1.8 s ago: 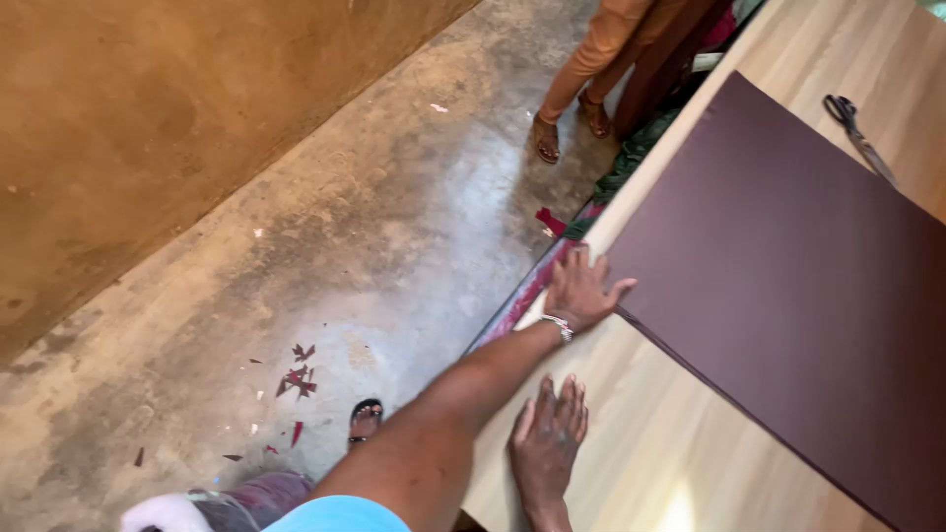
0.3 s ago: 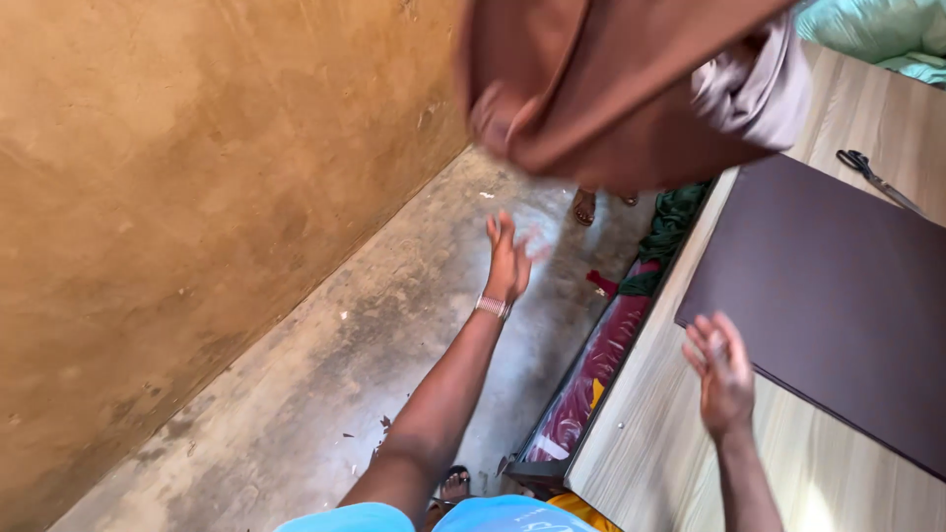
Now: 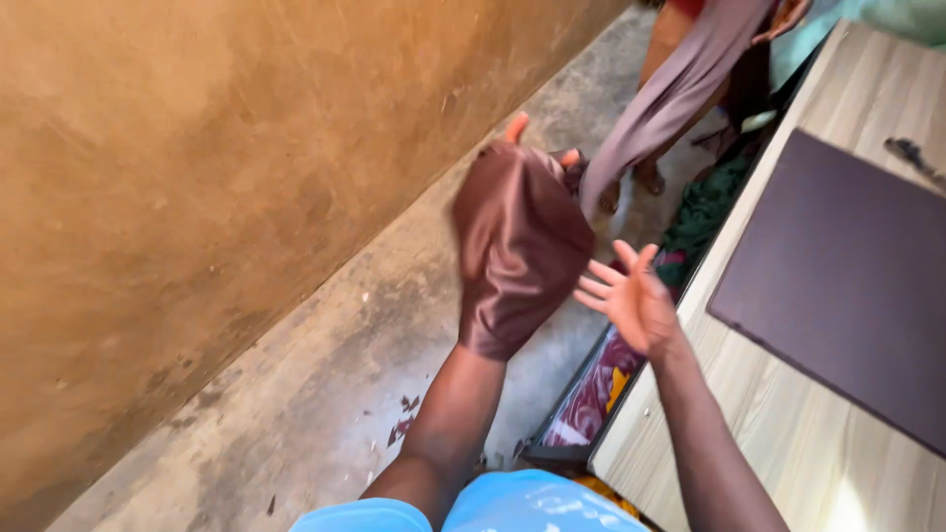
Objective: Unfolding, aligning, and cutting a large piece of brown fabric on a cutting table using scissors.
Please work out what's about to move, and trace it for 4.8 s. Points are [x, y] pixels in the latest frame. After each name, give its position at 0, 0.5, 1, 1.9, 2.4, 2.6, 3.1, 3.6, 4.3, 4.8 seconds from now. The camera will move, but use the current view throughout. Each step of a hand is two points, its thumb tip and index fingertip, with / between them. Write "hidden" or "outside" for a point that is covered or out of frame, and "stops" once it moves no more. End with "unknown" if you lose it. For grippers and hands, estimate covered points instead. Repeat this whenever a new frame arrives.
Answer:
brown fabric piece: [540, 229] [496, 302] [568, 325] [604, 307] [651, 255] [637, 254] [643, 262] [670, 256] [645, 213] [632, 225]
left hand: [525, 175]/[522, 159] [480, 236]/[476, 224] [541, 312]/[536, 307] [513, 355]/[532, 367] [555, 331]/[563, 314] [579, 320]/[558, 276] [588, 370]/[592, 363] [523, 303]/[526, 291] [601, 332]/[606, 328] [578, 330]/[582, 334]
right hand: [659, 245]/[620, 240] [554, 313]/[543, 306] [621, 331]/[597, 325] [635, 420]/[634, 412] [571, 424]/[562, 438] [537, 427]/[554, 449] [591, 426]/[587, 412] [761, 402]/[749, 396] [604, 357]/[606, 372] [588, 355]/[589, 351]

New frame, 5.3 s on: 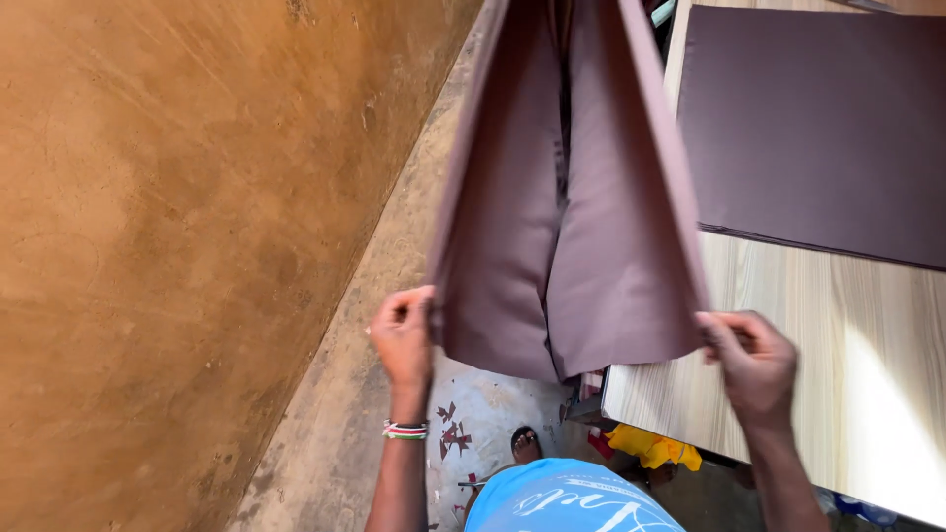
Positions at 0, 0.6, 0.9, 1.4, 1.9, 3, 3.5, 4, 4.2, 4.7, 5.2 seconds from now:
brown fabric piece: [565, 199] [554, 208] [553, 201] [565, 197] [584, 189] [430, 112] [377, 98] [657, 134] [769, 125] [900, 89] [919, 112]
left hand: [435, 291]/[431, 293] [562, 303]/[563, 294] [551, 305]/[555, 296] [539, 308]/[547, 307] [533, 314]/[535, 316] outside outside [369, 213]/[368, 202] [466, 207]/[465, 207] [585, 175]/[584, 178] [638, 183]/[638, 183]
right hand: [708, 317]/[708, 319] [573, 312]/[571, 305] [561, 323]/[561, 319] [545, 332]/[546, 333] [539, 336]/[548, 347] [547, 315]/[526, 326] [572, 339]/[572, 336] [859, 317]/[858, 323] outside outside outside

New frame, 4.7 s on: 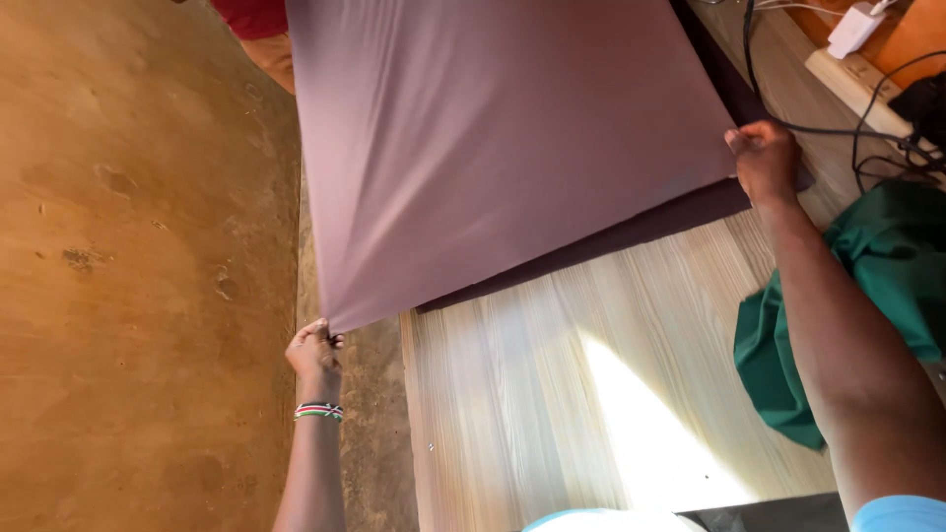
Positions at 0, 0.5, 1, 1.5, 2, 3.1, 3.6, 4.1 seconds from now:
brown fabric piece: [503, 133] [563, 115] [567, 126] [572, 131] [579, 135] [583, 122] stops
left hand: [325, 321]/[321, 327] [396, 283]/[393, 285] [403, 282]/[401, 286] [407, 286]/[405, 289] [408, 290]/[407, 293] [412, 291]/[411, 292] [412, 289]/[413, 291] [415, 287]/[419, 289]
right hand: [729, 134]/[738, 138] [771, 150]/[777, 151] [784, 160]/[789, 155] [802, 161]/[801, 155] [805, 161]/[806, 160] [813, 165]/[813, 160] unknown

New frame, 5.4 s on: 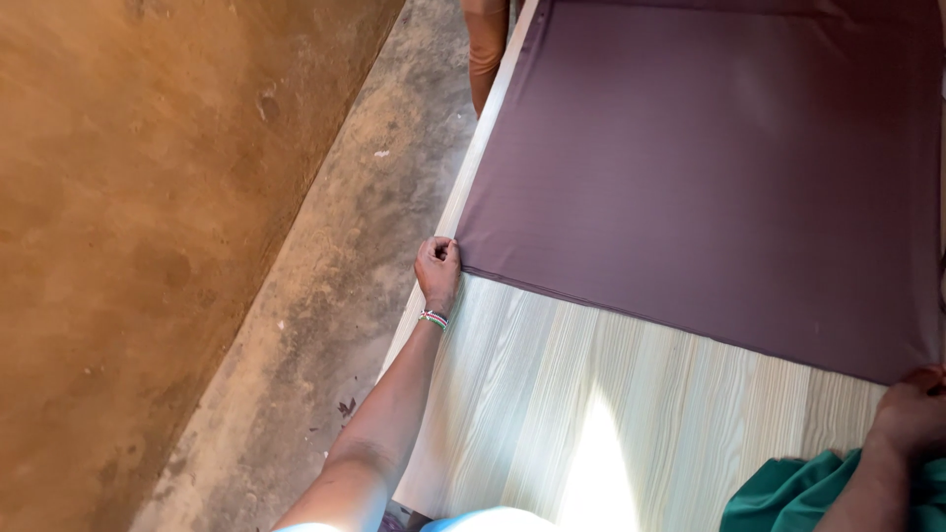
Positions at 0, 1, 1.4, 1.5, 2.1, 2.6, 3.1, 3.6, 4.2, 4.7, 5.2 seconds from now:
brown fabric piece: [717, 170] [651, 178] [630, 185] [622, 180] [652, 206] [675, 191] stops
left hand: [452, 244]/[454, 247] [456, 242]/[455, 246] [455, 243]/[454, 243] [456, 243]/[455, 243] [468, 234]/[461, 220] [507, 289]/[513, 246] [506, 289]/[513, 249] [494, 274]/[495, 241] [482, 275]/[481, 255] [478, 275]/[474, 260] [474, 273]/[469, 260]
right hand: [941, 370]/[942, 370] [513, 361]/[522, 341] [521, 360]/[525, 344] [520, 359]/[524, 344] [526, 357]/[526, 340] [527, 349]/[530, 334] [568, 292]/[584, 285] [574, 295]/[591, 296] [584, 291]/[604, 294] [583, 294]/[600, 296] [525, 350]/[550, 346]

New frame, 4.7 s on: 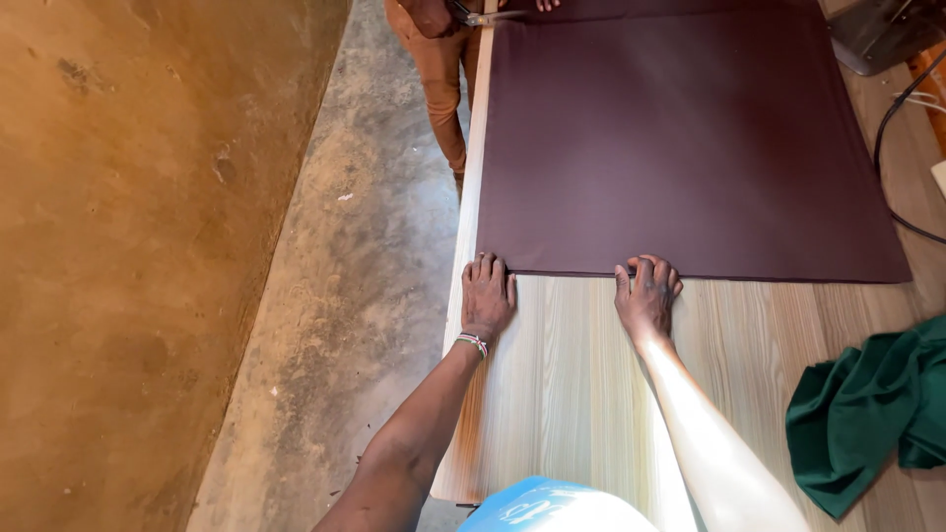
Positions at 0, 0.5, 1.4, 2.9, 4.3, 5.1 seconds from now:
right hand: [617, 267]/[632, 266] [582, 329]/[602, 321] [614, 330]/[629, 318] [821, 304]/[840, 299] [807, 311]/[827, 306] [809, 311]/[823, 307]

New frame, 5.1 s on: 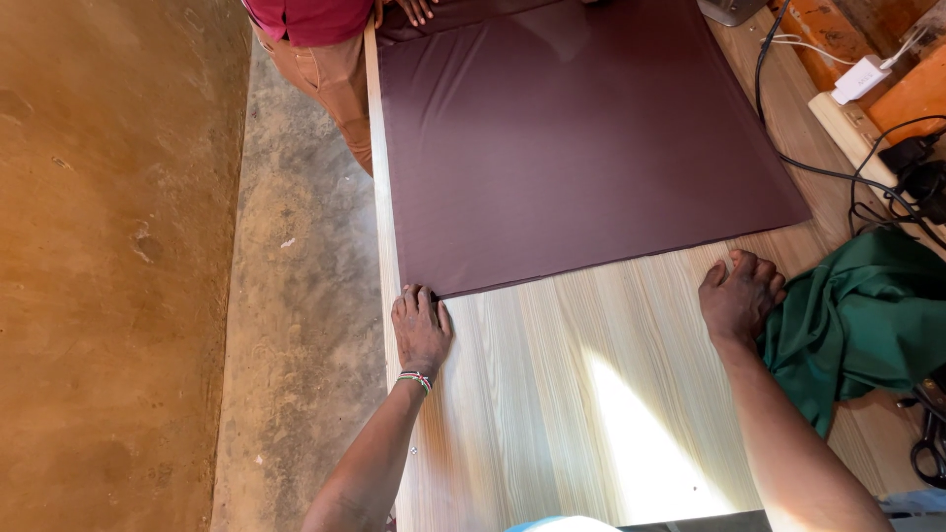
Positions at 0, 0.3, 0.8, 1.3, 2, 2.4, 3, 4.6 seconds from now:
brown fabric piece: hidden hidden hidden hidden hidden hidden [252, 161] [341, 332]
left hand: [439, 304]/[430, 291] [439, 304]/[430, 292] [440, 305]/[430, 292] [440, 305]/[429, 290] [442, 305]/[431, 293] [441, 308]/[433, 298] [427, 384]/[424, 362] [243, 351]/[240, 355]
right hand: [721, 266]/[732, 259] [722, 266]/[733, 259] [724, 269]/[736, 260] [724, 267]/[737, 259] [726, 269]/[736, 260] [714, 278]/[714, 272] [462, 364]/[457, 353] [193, 377]/[204, 375]

